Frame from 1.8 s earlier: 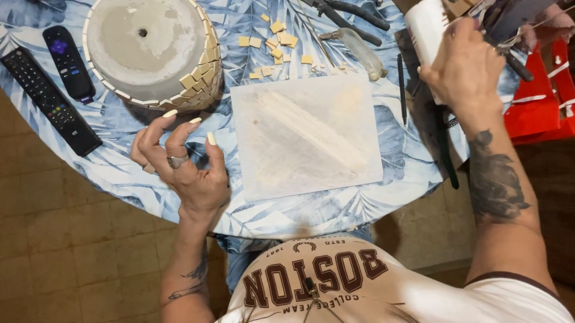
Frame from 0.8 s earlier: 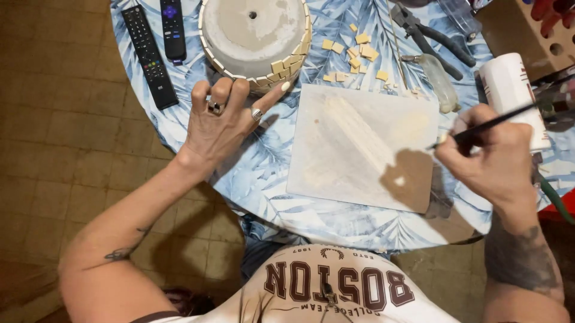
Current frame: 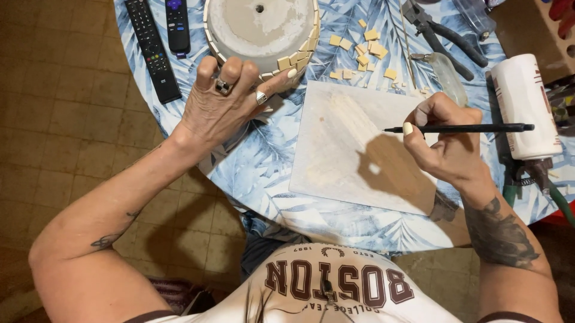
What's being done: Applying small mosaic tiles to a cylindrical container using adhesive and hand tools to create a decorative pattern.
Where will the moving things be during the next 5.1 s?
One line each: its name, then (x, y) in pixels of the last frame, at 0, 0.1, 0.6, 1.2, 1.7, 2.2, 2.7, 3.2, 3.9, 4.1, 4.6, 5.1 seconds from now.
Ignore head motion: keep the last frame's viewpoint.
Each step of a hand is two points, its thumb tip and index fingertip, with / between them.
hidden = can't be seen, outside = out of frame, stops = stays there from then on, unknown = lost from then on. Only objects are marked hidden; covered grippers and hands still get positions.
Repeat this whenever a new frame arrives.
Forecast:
black marker pen: (460, 129) (459, 129) (433, 126) (321, 90) (326, 90) (333, 106) (316, 105) (315, 104) (315, 103) (316, 103) (316, 103) (309, 86)
left hand: (245, 83)/(295, 67) (246, 83)/(291, 66) (271, 112)/(289, 65) (271, 105)/(274, 65) (271, 103)/(282, 65) (272, 99)/(286, 68) (246, 89)/(277, 71) (227, 93)/(274, 70) (256, 88)/(253, 98) (256, 88)/(255, 96) (260, 89)/(257, 90) (241, 90)/(284, 68)
right hand: (407, 122)/(422, 130) (407, 122)/(420, 131) (382, 115)/(384, 114) (305, 90)/(298, 76) (307, 92)/(304, 79) (313, 88)/(311, 82) (296, 92)/(296, 82) (296, 91)/(296, 82) (299, 90)/(298, 81) (298, 90)/(297, 81) (299, 90)/(297, 81) (286, 73)/(277, 64)

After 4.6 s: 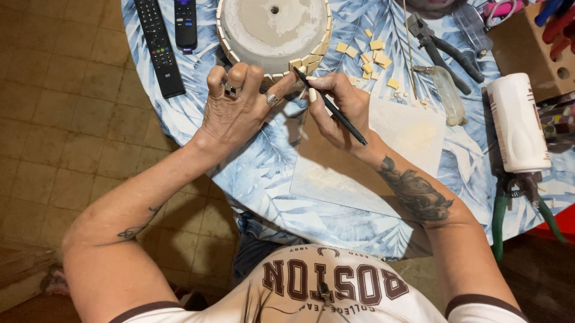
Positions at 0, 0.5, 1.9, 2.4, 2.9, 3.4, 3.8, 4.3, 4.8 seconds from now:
black marker pen: (330, 106) (325, 89) (359, 93) (371, 71) (376, 73) (380, 74) (378, 77) (377, 77) (370, 80)
small yellow mosaic tile: (295, 65) (292, 67) (307, 92) (328, 61) (333, 63) (339, 67) (336, 69) stops
left hand: (275, 89)/(273, 90) (256, 89)/(302, 70) (302, 99)/(300, 94) (285, 61)/(272, 61) (292, 67)/(287, 58) (292, 70)/(285, 68) (291, 71)/(286, 62) stops
right hand: (315, 92)/(313, 83) (303, 74)/(297, 65) (315, 95)/(333, 81) (335, 62)/(347, 57) (341, 64)/(352, 59) (345, 67)/(354, 62) (345, 71)/(353, 65) (343, 71)/(351, 65) (340, 78)/(344, 72)

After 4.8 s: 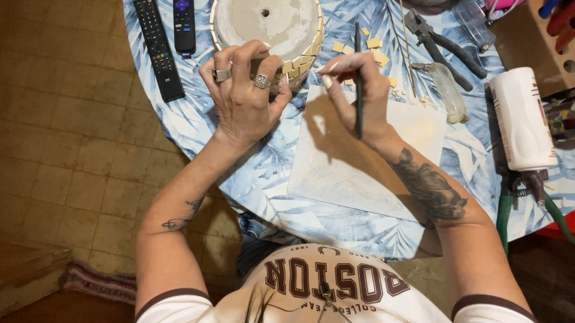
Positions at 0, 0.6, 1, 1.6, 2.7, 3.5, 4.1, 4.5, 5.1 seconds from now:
black marker pen: (358, 81) (316, 106) (326, 108) (343, 104) (319, 102) (320, 98) (355, 82) (328, 106) (321, 104)
small yellow mosaic tile: (322, 73) (288, 67) (288, 67) (289, 68) (287, 70) (286, 70) (287, 66) stops
left hand: (280, 76)/(275, 64) (281, 82)/(275, 64) (278, 108)/(281, 92) (275, 92)/(296, 69) (279, 101)/(286, 70) (271, 94)/(289, 69) (263, 93)/(289, 71) (266, 93)/(289, 73) (265, 97)/(274, 81)
right hand: (328, 79)/(332, 73) (307, 104)/(306, 102) (316, 108)/(316, 105) (340, 93)/(333, 97) (315, 93)/(302, 92) (315, 96)/(306, 94) (351, 78)/(337, 62) (308, 94)/(306, 84) (305, 92)/(305, 84)

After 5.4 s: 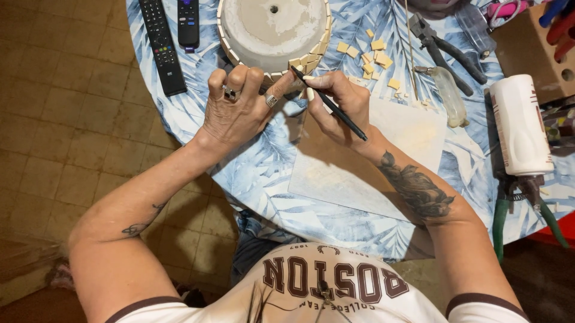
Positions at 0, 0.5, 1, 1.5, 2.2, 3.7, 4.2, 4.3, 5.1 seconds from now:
black marker pen: (329, 102) (329, 102) (328, 103) (328, 103) (330, 102) (343, 86) (324, 83) (322, 78) (444, 113)
small yellow mosaic tile: (296, 63) (296, 63) (295, 63) (295, 63) (294, 63) (295, 64) (293, 68) (293, 67) (367, 100)
left hand: (273, 93)/(294, 71) (273, 95)/(298, 71) (270, 95)/(297, 70) (270, 95)/(296, 71) (273, 95)/(293, 71) (260, 91)/(298, 70) (270, 103)/(293, 80) (272, 113)/(287, 92) (361, 108)/(360, 112)
right hand: (313, 90)/(312, 82) (313, 90)/(313, 83) (314, 91)/(314, 84) (312, 91)/(312, 84) (315, 90)/(314, 83) (331, 78)/(323, 61) (304, 72)/(302, 67) (299, 70)/(299, 64) (375, 102)/(391, 90)

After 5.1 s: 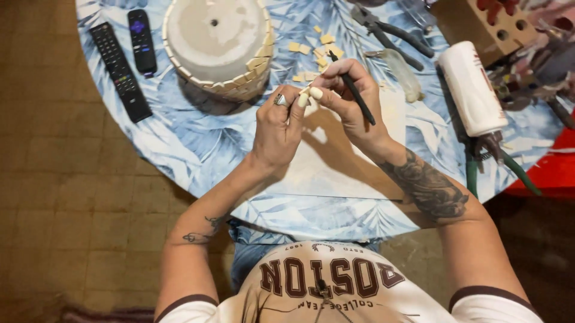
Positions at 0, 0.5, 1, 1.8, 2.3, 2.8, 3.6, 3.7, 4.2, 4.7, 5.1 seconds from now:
black marker pen: (352, 88) (426, 117) (408, 126) stops
green-handled tile nippers: (490, 159) (490, 159) (490, 159) (522, 179) (443, 129) (381, 105) (378, 106) stops
small yellow mosaic tile: (306, 91) (323, 97) (342, 99) (332, 99) (340, 100) (336, 99) (333, 102) stops
left hand: (300, 99)/(303, 103) (316, 97)/(315, 116) (335, 100)/(326, 122) (326, 97)/(313, 116) (333, 98)/(324, 124) (327, 97)/(340, 95) (325, 100)/(334, 98) (323, 101)/(334, 98) (324, 101)/(330, 103) (326, 100)/(329, 109) (324, 95)/(317, 114)
right hand: (313, 91)/(327, 78) (415, 123)/(417, 120) (491, 131)/(524, 132) (543, 223)/(573, 183) (455, 143)/(453, 129) (413, 119)/(394, 95) (402, 115)/(395, 104) (400, 113)/(393, 103) (401, 113)/(395, 108) (399, 112)/(398, 112) (402, 114)/(405, 116)

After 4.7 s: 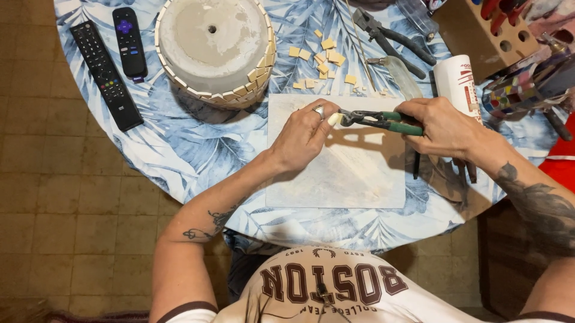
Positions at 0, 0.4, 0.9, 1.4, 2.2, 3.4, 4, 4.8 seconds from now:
green-handled tile nippers: (382, 121) (382, 121) (380, 120) (379, 118) (380, 113) (497, 173) stops
small yellow mosaic tile: (339, 119) (338, 119) (338, 116) (338, 114) (339, 112) (329, 111) (332, 119) (336, 135)
left hand: (333, 117)/(334, 125) (331, 111)/(322, 129) (334, 113)/(328, 128) (330, 111)/(326, 130) (331, 108)/(334, 121) (322, 107)/(326, 122) (327, 117)/(331, 136) (328, 143)/(334, 129)
right hand: (404, 126)/(402, 126) (407, 128)/(409, 130) (406, 128)/(409, 131) (397, 125)/(403, 129) (389, 125)/(399, 117) (342, 143)/(342, 137) (348, 110)/(346, 126) (343, 129)/(336, 148)

